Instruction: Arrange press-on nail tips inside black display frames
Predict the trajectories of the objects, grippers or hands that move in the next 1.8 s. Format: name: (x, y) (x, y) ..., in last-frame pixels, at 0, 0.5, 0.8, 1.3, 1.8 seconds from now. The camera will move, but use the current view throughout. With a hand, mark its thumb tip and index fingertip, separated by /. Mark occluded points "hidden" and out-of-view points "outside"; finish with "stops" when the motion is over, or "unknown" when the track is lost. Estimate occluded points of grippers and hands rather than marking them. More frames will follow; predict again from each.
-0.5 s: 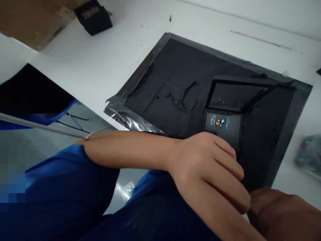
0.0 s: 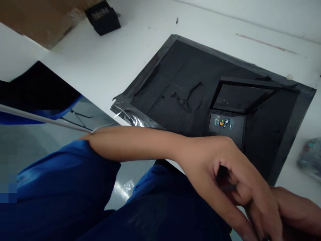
left hand: outside (253, 167)/(251, 162) (248, 144)/(243, 136) (243, 134)/(235, 131) (245, 143)/(243, 132)

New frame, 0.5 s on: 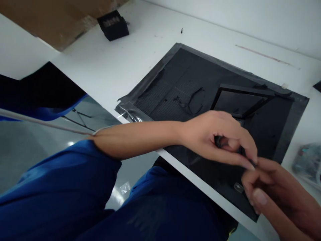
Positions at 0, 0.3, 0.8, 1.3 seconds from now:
left hand: (248, 168)/(247, 164) (244, 147)/(241, 139) (240, 137)/(233, 135) (242, 146)/(241, 136)
right hand: (253, 190)/(245, 166) (255, 180)/(251, 154) (260, 174)/(274, 140) (261, 174)/(271, 142)

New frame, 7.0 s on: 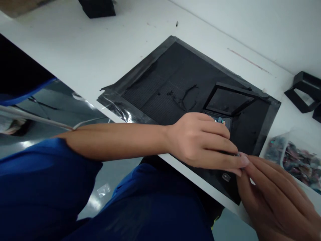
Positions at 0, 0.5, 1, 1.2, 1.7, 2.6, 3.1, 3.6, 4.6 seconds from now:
blue-grey press-on nail tip: (239, 155) (217, 154) (214, 145) (213, 142) (210, 135) (208, 129) (207, 127) (210, 130) (210, 130)
left hand: (243, 178)/(236, 171) (211, 165)/(217, 160) (207, 143)/(210, 138) (205, 142)/(208, 138) (203, 142)/(206, 139) (203, 141)/(206, 133) (204, 140)/(209, 130) (287, 186)/(274, 171) (299, 198)/(272, 171)
right hand: (237, 169)/(236, 165) (219, 167)/(216, 167) (214, 149)/(211, 144) (212, 149)/(209, 141) (212, 147)/(212, 136) (209, 148)/(209, 134) (222, 154)/(221, 139) outside (299, 174)/(290, 165)

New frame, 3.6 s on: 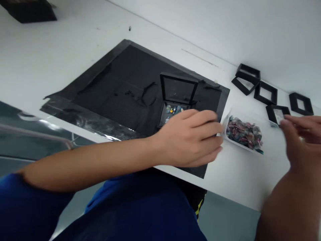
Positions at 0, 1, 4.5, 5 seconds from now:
left hand: (218, 148)/(213, 141) (238, 159)/(225, 144) (234, 157)/(222, 147) (242, 156)/(249, 149)
right hand: (274, 123)/(276, 118) (243, 142)/(239, 137) unknown

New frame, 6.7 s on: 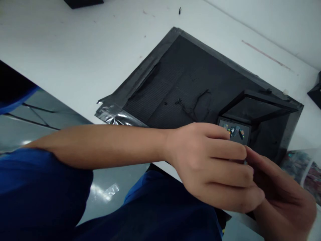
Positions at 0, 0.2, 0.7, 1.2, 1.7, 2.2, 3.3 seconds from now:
dark teal decorated press-on nail tip: hidden (246, 170) (237, 150) (236, 147) (232, 144) (230, 147) hidden
left hand: (251, 196)/(249, 195) (245, 204)/(248, 209) (229, 205)/(226, 194) (235, 166)/(219, 152) (221, 147)/(216, 143) (219, 144)/(214, 143) (284, 189)/(280, 180)

